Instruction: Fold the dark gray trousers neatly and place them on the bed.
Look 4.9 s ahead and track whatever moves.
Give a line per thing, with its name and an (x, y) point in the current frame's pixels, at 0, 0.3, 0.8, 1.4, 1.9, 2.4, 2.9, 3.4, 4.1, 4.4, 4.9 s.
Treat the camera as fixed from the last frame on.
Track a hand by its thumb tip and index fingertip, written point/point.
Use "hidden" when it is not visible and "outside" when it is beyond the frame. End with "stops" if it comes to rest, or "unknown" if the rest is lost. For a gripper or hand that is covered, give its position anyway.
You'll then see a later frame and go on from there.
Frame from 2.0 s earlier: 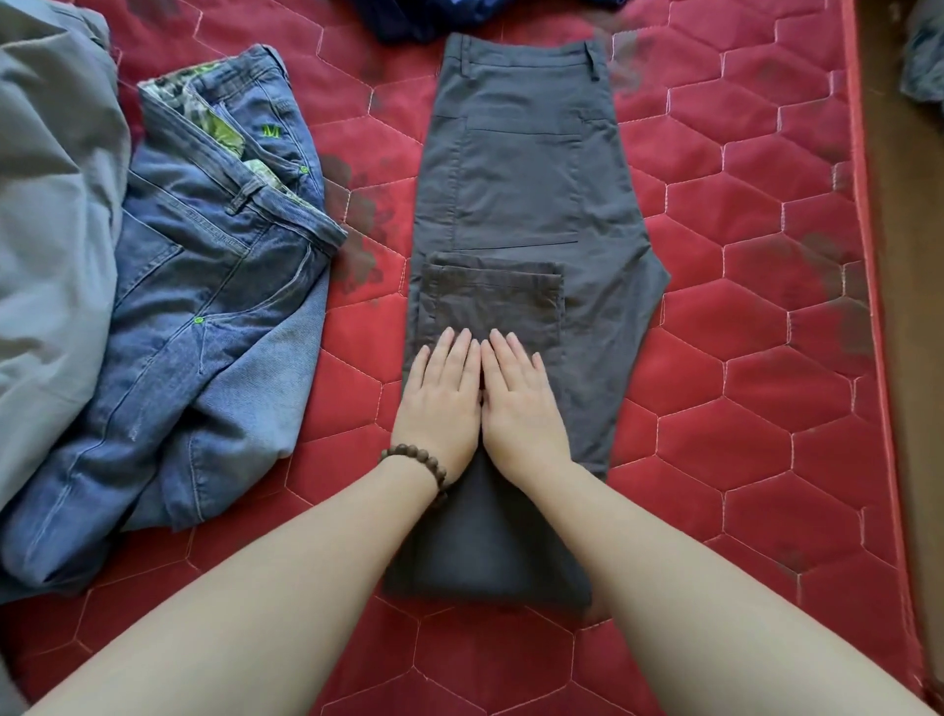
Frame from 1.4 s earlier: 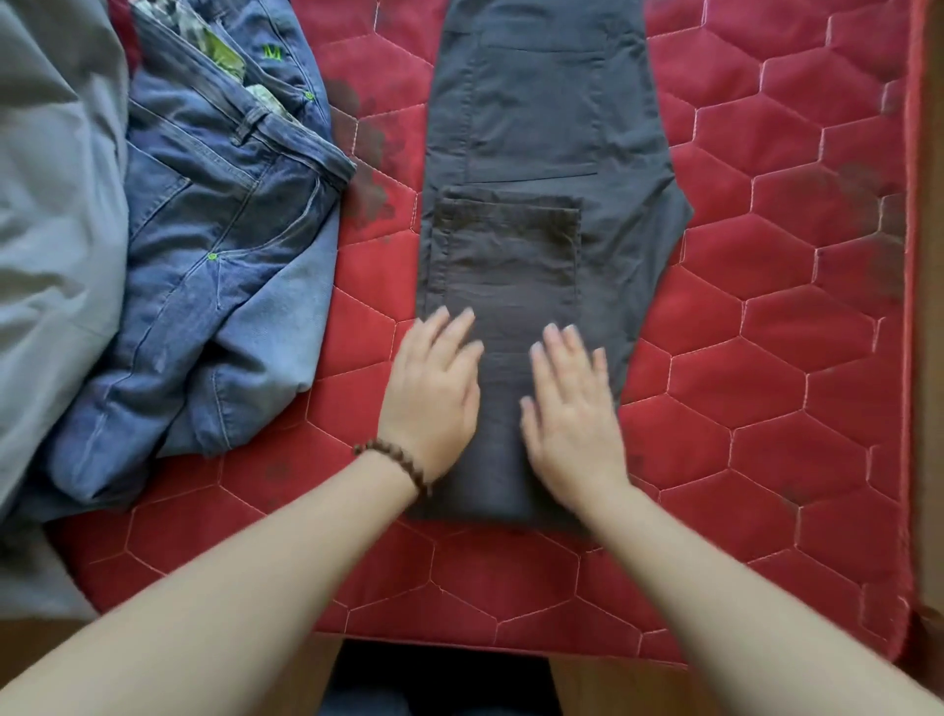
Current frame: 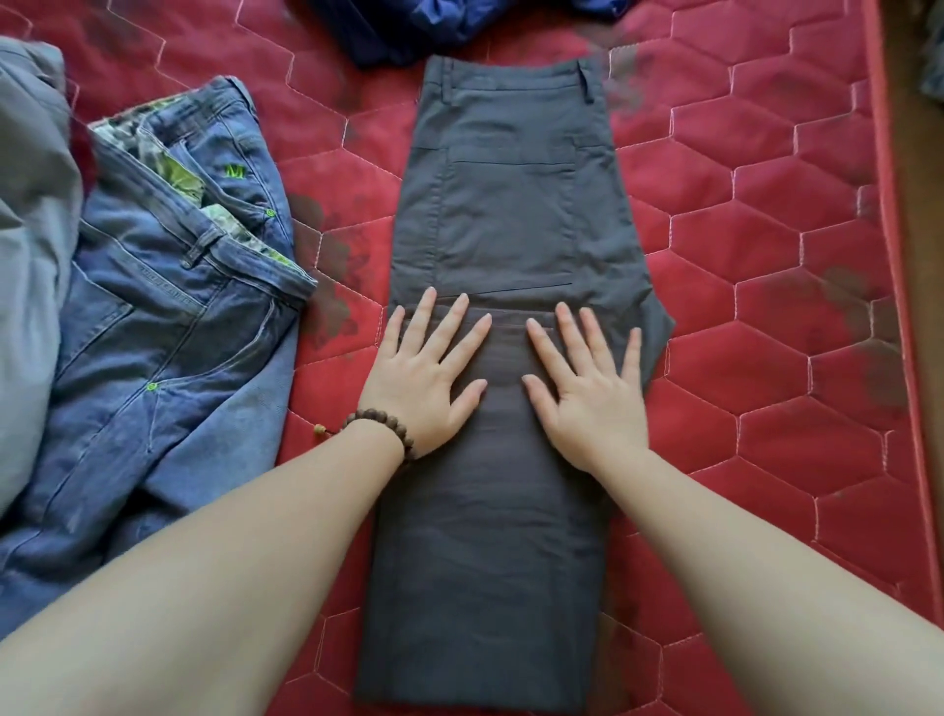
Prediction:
dark gray trousers: (506, 362) (506, 362) (501, 366) (517, 330) (519, 328) (511, 319) (522, 312) stops
left hand: (478, 379)/(482, 319) (445, 375)/(458, 322) (405, 460)/(474, 434) (441, 346)/(446, 361) (447, 268)/(447, 286) (420, 273)/(398, 253) (491, 338)/(487, 287) (492, 339)/(482, 282) stops
right hand: (530, 378)/(539, 322) (569, 384)/(569, 331) (602, 448)/(528, 425) (568, 351)/(564, 377) (581, 289)/(576, 281) (602, 258)/(620, 248) (551, 388)/(557, 333) (494, 276)/(471, 231) (504, 145)/(503, 107) (528, 257)/(510, 218) (601, 350)/(604, 303)

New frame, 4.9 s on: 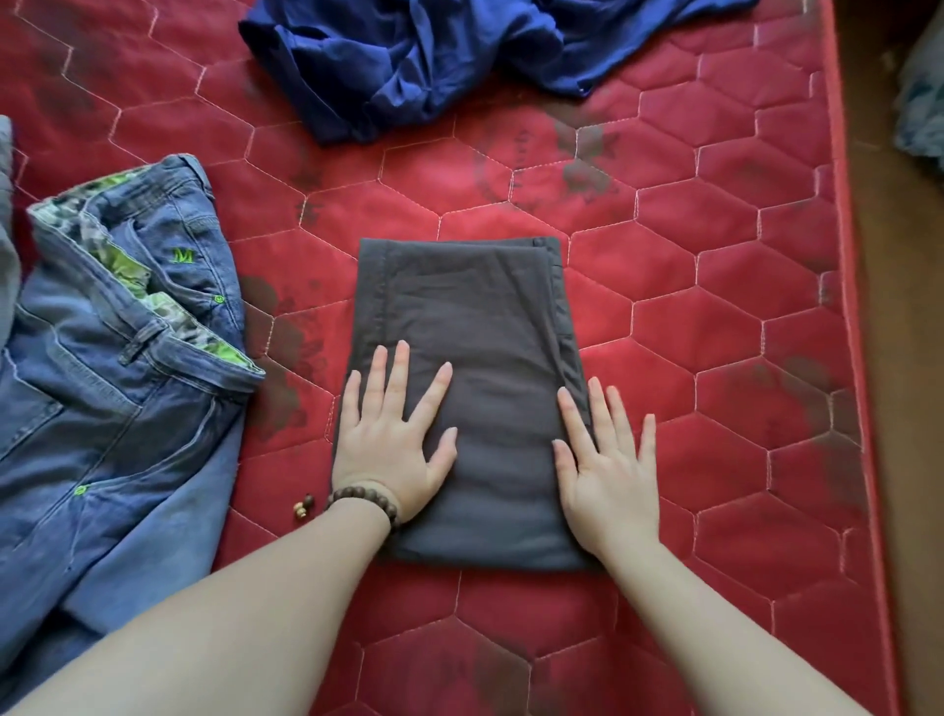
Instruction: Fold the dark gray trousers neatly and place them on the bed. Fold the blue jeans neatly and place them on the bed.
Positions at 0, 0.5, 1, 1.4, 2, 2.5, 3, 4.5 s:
dark gray trousers: (479, 402) (490, 417) (758, 429) hidden hidden hidden hidden hidden
blue jeans: (118, 428) (118, 428) (118, 428) (118, 428) (118, 428) (118, 428) (100, 423) hidden
left hand: (447, 429)/(439, 365) (425, 439)/(417, 388) (697, 438)/(689, 366) (705, 508)/(695, 424) (452, 488)/(448, 397) (80, 473)/(33, 377) (131, 487)/(69, 360) unknown
right hand: (557, 444)/(563, 393) (570, 437)/(572, 388) (809, 460)/(856, 420) (707, 481)/(731, 431) (642, 517)/(654, 454) (182, 453)/(208, 372) (99, 423)/(116, 398) unknown

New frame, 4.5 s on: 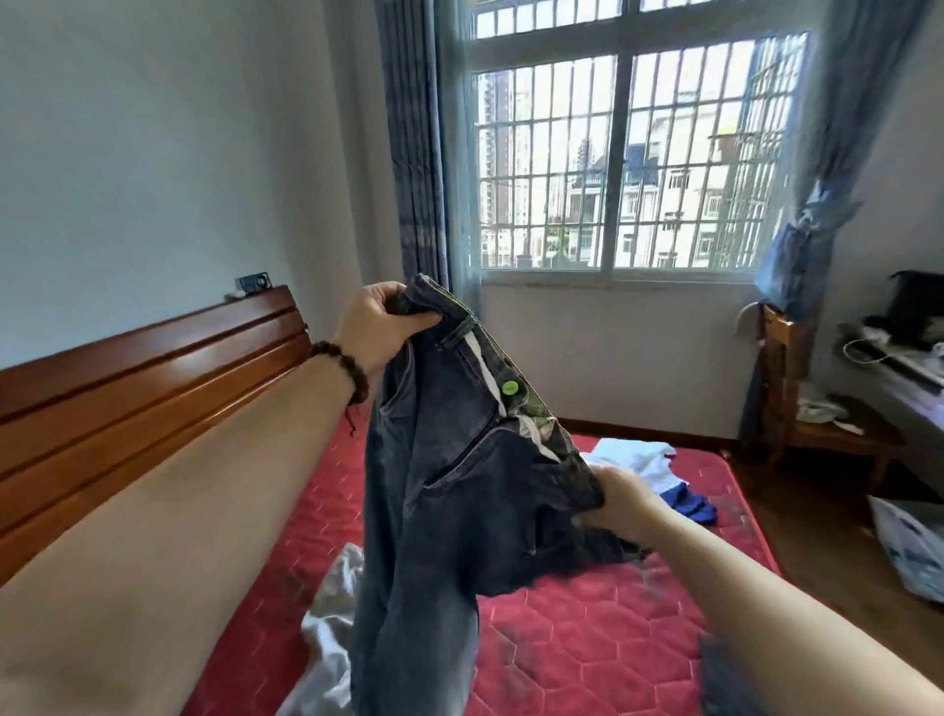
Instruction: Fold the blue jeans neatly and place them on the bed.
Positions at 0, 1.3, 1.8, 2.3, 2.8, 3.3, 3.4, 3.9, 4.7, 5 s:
blue jeans: (450, 517) (491, 463) (531, 491) (560, 525) (554, 512) (540, 463) (552, 447) (532, 405) (480, 478) (457, 509)
left hand: (437, 320)/(428, 306) (379, 290)/(381, 291) (388, 314)/(402, 306) (432, 371)/(431, 367) (577, 365)/(573, 374) (531, 318)/(540, 303) (522, 290)/(533, 277) (480, 284)/(475, 272) (451, 275)/(456, 267) (405, 275)/(408, 262)
right hand: (570, 521)/(571, 493) (701, 331)/(714, 320) (773, 332)/(770, 322) (756, 361)/(752, 355) (603, 362)/(573, 374) (639, 326)/(693, 294) (639, 320)/(653, 303) (596, 272)/(609, 258) (567, 441)/(573, 408) (564, 534)/(564, 509)

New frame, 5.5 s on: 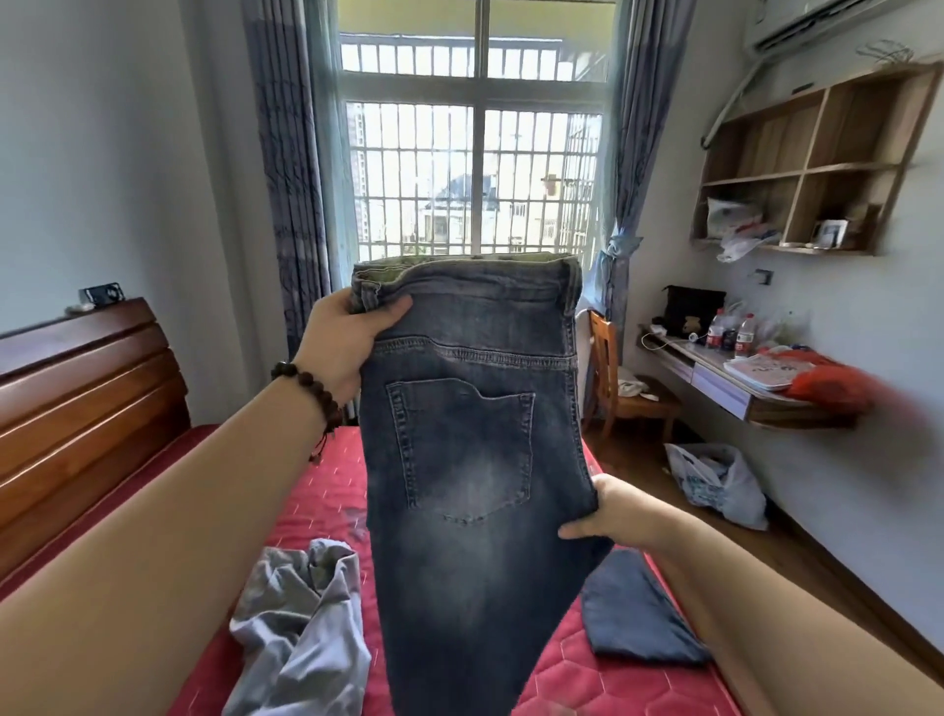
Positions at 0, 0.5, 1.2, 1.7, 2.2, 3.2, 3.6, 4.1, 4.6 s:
blue jeans: (479, 495) (511, 595) (451, 588) (454, 617) (453, 678) stops
left hand: (411, 303)/(408, 290) (444, 401)/(446, 388) (409, 453)/(400, 448) (419, 491)/(412, 490) (412, 548)/(397, 558) (435, 580)/(431, 562) (430, 661)/(428, 646) outside outside
right hand: (557, 539)/(554, 519) (569, 411)/(569, 390) (467, 456)/(467, 443) (460, 494)/(463, 481) (459, 550)/(481, 541) (443, 587)/(453, 570) (437, 659)/(443, 640) outside outside

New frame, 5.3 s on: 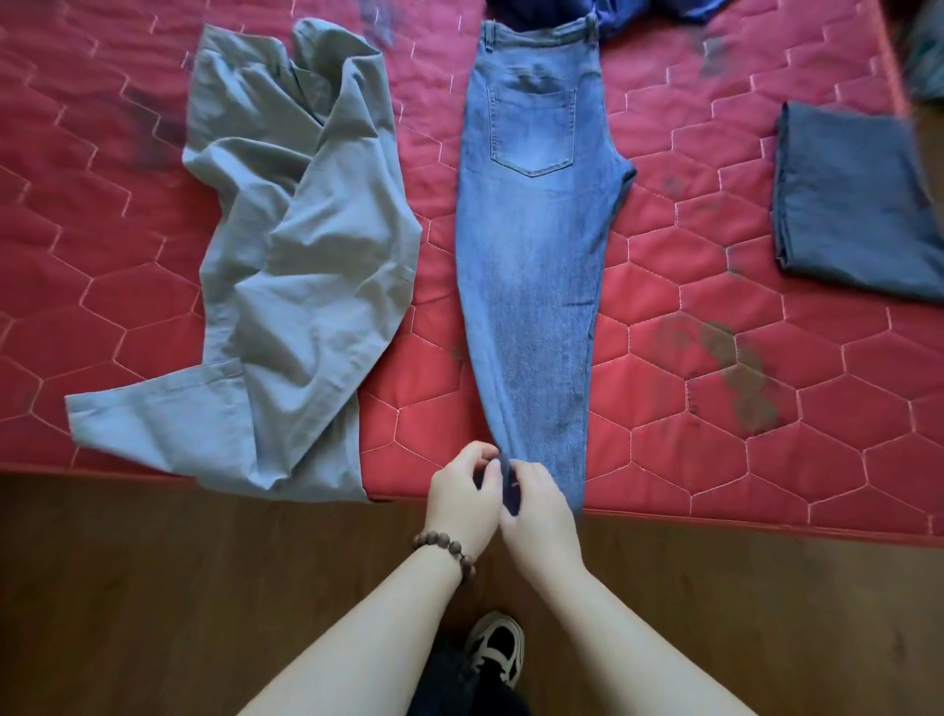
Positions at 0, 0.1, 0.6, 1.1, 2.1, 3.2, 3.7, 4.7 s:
blue jeans: (534, 258) (534, 261) (539, 282) (540, 269) (547, 289) (540, 284) (537, 281) (534, 308)
left hand: (493, 463)/(503, 458) (484, 470)/(506, 449) (468, 466)/(472, 460) (471, 465)/(468, 445) (470, 373)/(464, 376) (474, 351)/(470, 355) (485, 417)/(477, 432) (476, 534)/(479, 533)
right hand: (491, 489)/(494, 487) (497, 476)/(512, 501) (640, 416)/(637, 449) (701, 401)/(705, 365) (587, 393)/(602, 403) (580, 399)/(595, 406) (561, 464)/(557, 469) (567, 570)/(561, 575)

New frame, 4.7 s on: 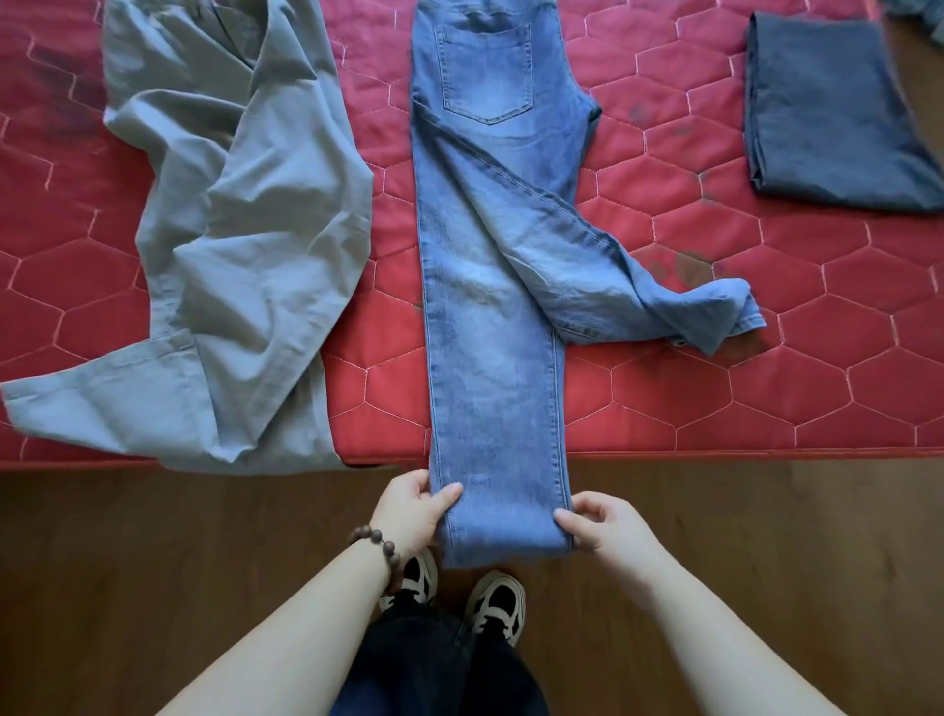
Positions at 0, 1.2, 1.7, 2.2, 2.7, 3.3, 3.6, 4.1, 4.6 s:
blue jeans: (501, 251) (496, 224) (492, 218) (492, 218) (499, 214) (495, 229) (491, 225) (487, 243) (487, 240)
left hand: (458, 489)/(462, 488) (432, 280)/(430, 276) (398, 278)/(396, 276) (454, 334)/(429, 292) (475, 445)/(461, 391) (479, 428)/(479, 431) (471, 481)/(465, 472) (461, 500)/(468, 502) (452, 453)/(429, 462)
right hand: (553, 515)/(548, 520) (485, 317)/(492, 270) (496, 312)/(507, 269) (471, 425)/(479, 371) (652, 307)/(661, 301) (542, 404)/(551, 400) (546, 445)/(568, 447) (532, 470)/(548, 499) (530, 453)/(549, 457)

